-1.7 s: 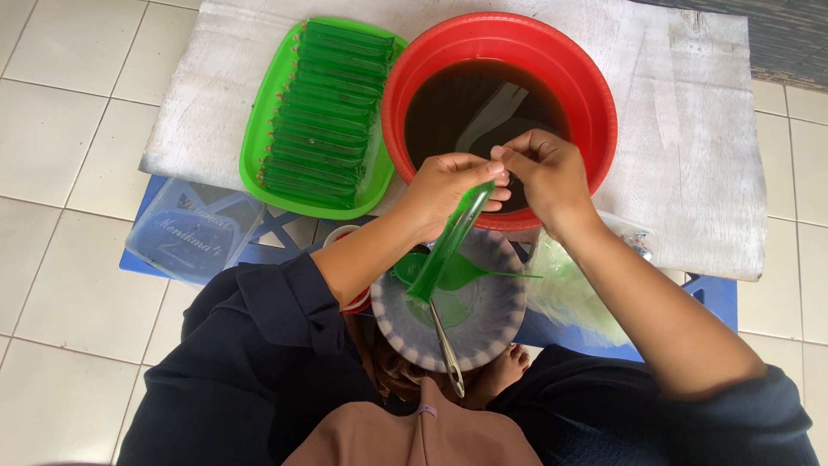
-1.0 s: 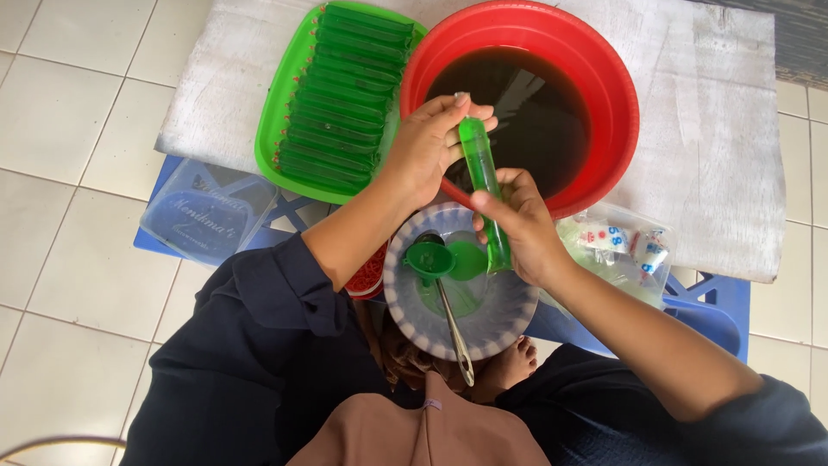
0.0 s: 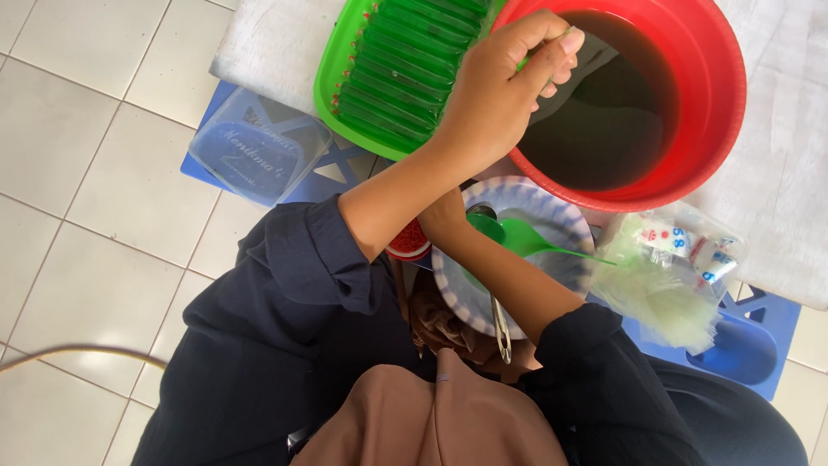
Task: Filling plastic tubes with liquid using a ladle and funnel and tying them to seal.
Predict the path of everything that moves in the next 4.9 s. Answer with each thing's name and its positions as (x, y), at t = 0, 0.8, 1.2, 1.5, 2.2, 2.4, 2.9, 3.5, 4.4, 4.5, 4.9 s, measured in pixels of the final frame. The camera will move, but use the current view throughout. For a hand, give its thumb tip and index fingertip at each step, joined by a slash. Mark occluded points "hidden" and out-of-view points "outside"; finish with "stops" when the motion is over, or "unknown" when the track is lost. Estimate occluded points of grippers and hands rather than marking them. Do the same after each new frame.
plastic tube filled with green liquid: hidden hidden hidden (524, 153) (590, 221) (591, 215) (674, 133) (664, 96) (648, 35) (651, 61) (666, 176)
red rubber band: hidden hidden hidden hidden (703, 152) (693, 164) (658, 142) (680, 109) (721, 46) (744, 54) outside
left hand: (571, 42)/(569, 72) (573, 47)/(565, 77) (582, 55)/(570, 86) (604, 59)/(598, 88) (683, 160)/(686, 168) (674, 152)/(677, 158) (695, 90)/(683, 112) (656, 54)/(624, 74) outside/(669, 27) outside/(707, 27) (825, 61)/(818, 83)
right hand: (414, 189)/(400, 179) (438, 182)/(439, 174) (436, 186)/(445, 181) (495, 178)/(507, 178) (719, 149)/(724, 150) (708, 155)/(713, 154) (660, 170)/(636, 172) (621, 112)/(604, 123) (813, 71)/(777, 98) (787, 72)/(772, 86) outside

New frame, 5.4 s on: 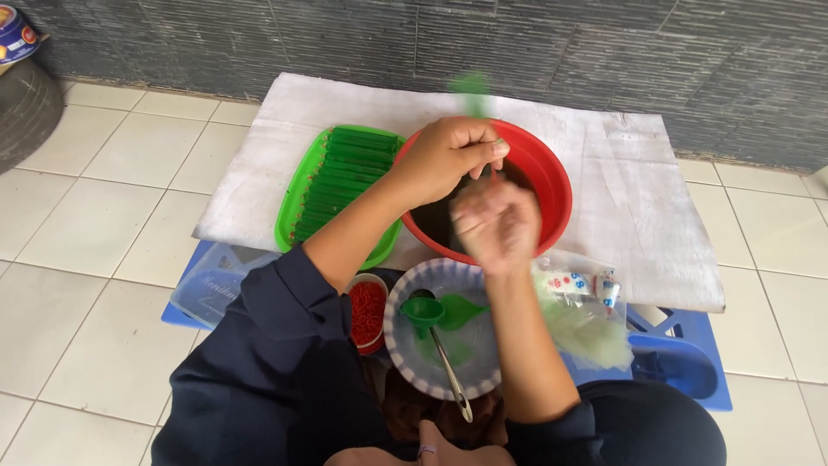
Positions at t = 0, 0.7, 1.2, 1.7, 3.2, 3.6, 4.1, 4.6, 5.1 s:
plastic tube filled with green liquid: (472, 96) (462, 116) (567, 220) (479, 220) (451, 270) (468, 254) (454, 230) (457, 238) (461, 239)
red rubber band: hidden hidden hidden (470, 182) (454, 232) (456, 226) (462, 219) (462, 226) hidden
left hand: (499, 153)/(501, 168) (488, 165)/(489, 177) (502, 166)/(503, 178) (458, 170)/(465, 179) (453, 215)/(457, 231) (455, 214)/(461, 228) (447, 207)/(448, 217) (453, 215)/(451, 223) (456, 211)/(450, 218)
right hand: (507, 188)/(509, 200) (504, 188)/(499, 202) (483, 192)/(481, 203) (485, 172)/(478, 176) (457, 248)/(457, 251) (472, 234)/(472, 241) (479, 204)/(469, 214) (463, 237)/(457, 229) (460, 226)/(461, 219)

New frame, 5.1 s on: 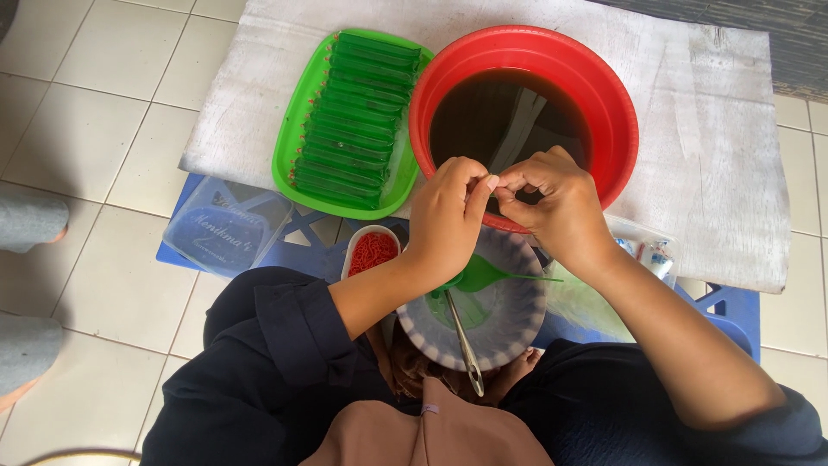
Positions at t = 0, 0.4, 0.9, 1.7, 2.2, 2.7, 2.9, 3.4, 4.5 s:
plastic tube filled with green liquid: (494, 215) (497, 218) (479, 218) (497, 206) (498, 230) (496, 235) (495, 237) (495, 236) (437, 145)
left hand: (492, 178)/(482, 186) (494, 171)/(486, 180) (492, 178)/(489, 184) (518, 205)/(518, 165) (519, 204)/(515, 169) (518, 202)/(516, 175) (522, 202)/(521, 178) (518, 198)/(517, 177) (426, 124)/(423, 140)
right hand: (494, 195)/(497, 186) (492, 188)/(504, 188) (494, 199)/(502, 193) (506, 184)/(520, 178) (515, 182)/(523, 177) (516, 177)/(524, 175) (517, 176)/(525, 176) (515, 172)/(522, 169) (503, 197)/(519, 151)

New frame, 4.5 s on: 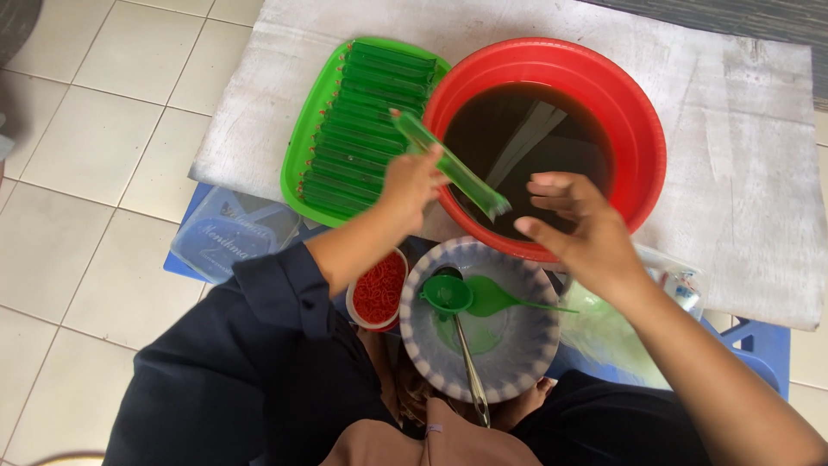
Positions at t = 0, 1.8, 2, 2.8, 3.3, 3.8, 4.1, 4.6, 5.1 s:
plastic tube filled with green liquid: (450, 164) (383, 104) (384, 87) hidden hidden hidden hidden hidden hidden
clear plastic tube bag: hidden hidden hidden hidden hidden hidden (622, 293) (536, 281) (518, 268)
left hand: (439, 143)/(435, 158) (357, 98)/(372, 116) (383, 78)/(388, 90) (528, 292)/(528, 293) (498, 279)/(497, 265) (494, 279)/(496, 264) (496, 290)/(501, 275) (530, 275)/(558, 271) (526, 277)/(542, 284)
right hand: (518, 230)/(537, 180) (579, 177)/(579, 161) (624, 173)/(629, 161) (645, 311)/(622, 311) (593, 327)/(582, 312) (617, 304)/(605, 295) (635, 290)/(626, 278) (564, 266)/(556, 261) (546, 244)/(538, 250)

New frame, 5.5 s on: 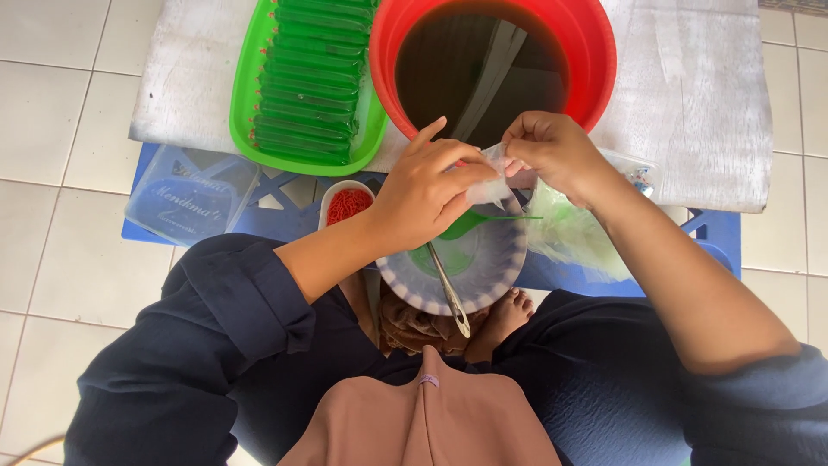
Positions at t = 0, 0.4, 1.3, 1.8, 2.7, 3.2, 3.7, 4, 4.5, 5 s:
clear plastic tube bag: (489, 179) (470, 144) (451, 132) (415, 109) (455, 172) (446, 184) (443, 178) (435, 170) (421, 156) (406, 142)
green plastic funnel: (425, 224) (425, 224) (441, 204) (451, 191) (515, 93) (501, 94) (501, 93) (486, 101) (464, 86) (440, 59)
green plastic ladle: (463, 223) (463, 223) (463, 223) (463, 223) (463, 223) (463, 223) (463, 223) (463, 223) (454, 222) (467, 188)
left hand: (466, 179)/(492, 176) (467, 137)/(474, 121) (457, 131)/(450, 123) (427, 90)/(417, 82) (472, 164)/(468, 153) (475, 161)/(471, 142) (488, 151)/(476, 121) (474, 137)/(477, 120) (453, 122)/(459, 102) (437, 103)/(441, 84)
right hand: (505, 148)/(502, 156) (484, 169)/(493, 165) (406, 217)/(405, 226) (458, 183)/(465, 184) (559, 84)/(560, 87) (532, 102)/(531, 100) (519, 123)/(521, 132) (495, 155)/(498, 161) (500, 215)/(497, 215) (526, 177)/(513, 175)

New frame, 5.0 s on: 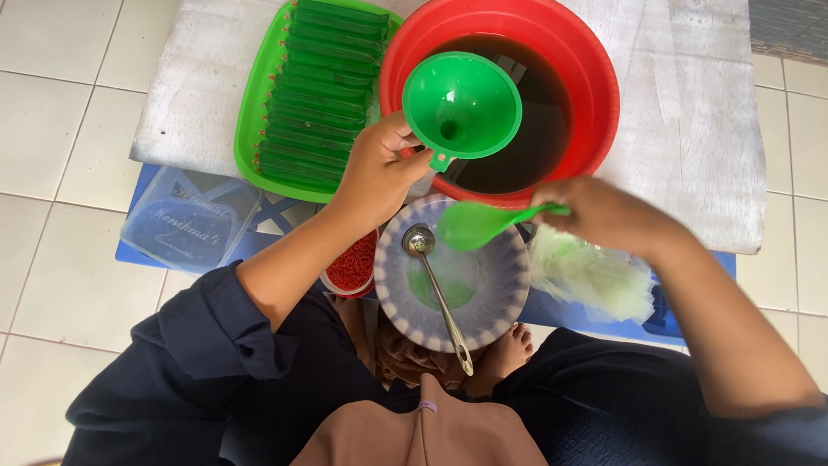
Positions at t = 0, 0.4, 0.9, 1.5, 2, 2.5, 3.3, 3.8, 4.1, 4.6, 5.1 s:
clear plastic tube bag: (422, 185) (434, 198) (436, 196) (443, 211) (452, 207) (451, 205) (446, 206) (441, 209) (438, 200) (442, 216) (448, 207)
green plastic funnel: (461, 107) (476, 120) (474, 131) (484, 156) (494, 150) (495, 148) (486, 147) (479, 144) (475, 138) (483, 155) (487, 151)
green plastic ladle: (475, 224) (486, 192) (500, 153) (516, 106) (526, 113) (515, 125) (537, 61) (525, 81) (519, 91) (510, 105) (529, 109)
left hand: (455, 149)/(460, 131) (471, 163)/(472, 150) (470, 172)/(465, 159) (471, 187)/(469, 173) (480, 185)/(477, 176) (476, 178)/(483, 162) (474, 178)/(479, 163) (466, 178)/(469, 162) (457, 174)/(465, 158) (466, 186)/(471, 171) (471, 179)/(479, 167)
right hand: (536, 218)/(522, 214) (524, 164)/(530, 152) (511, 172)/(507, 172) (570, 123)/(572, 129) (607, 127)/(603, 135) (595, 149)/(599, 136) (604, 104)/(613, 98) (516, 175)/(522, 173) (515, 171)/(513, 171) (569, 126)/(562, 124) (608, 123)/(604, 120)

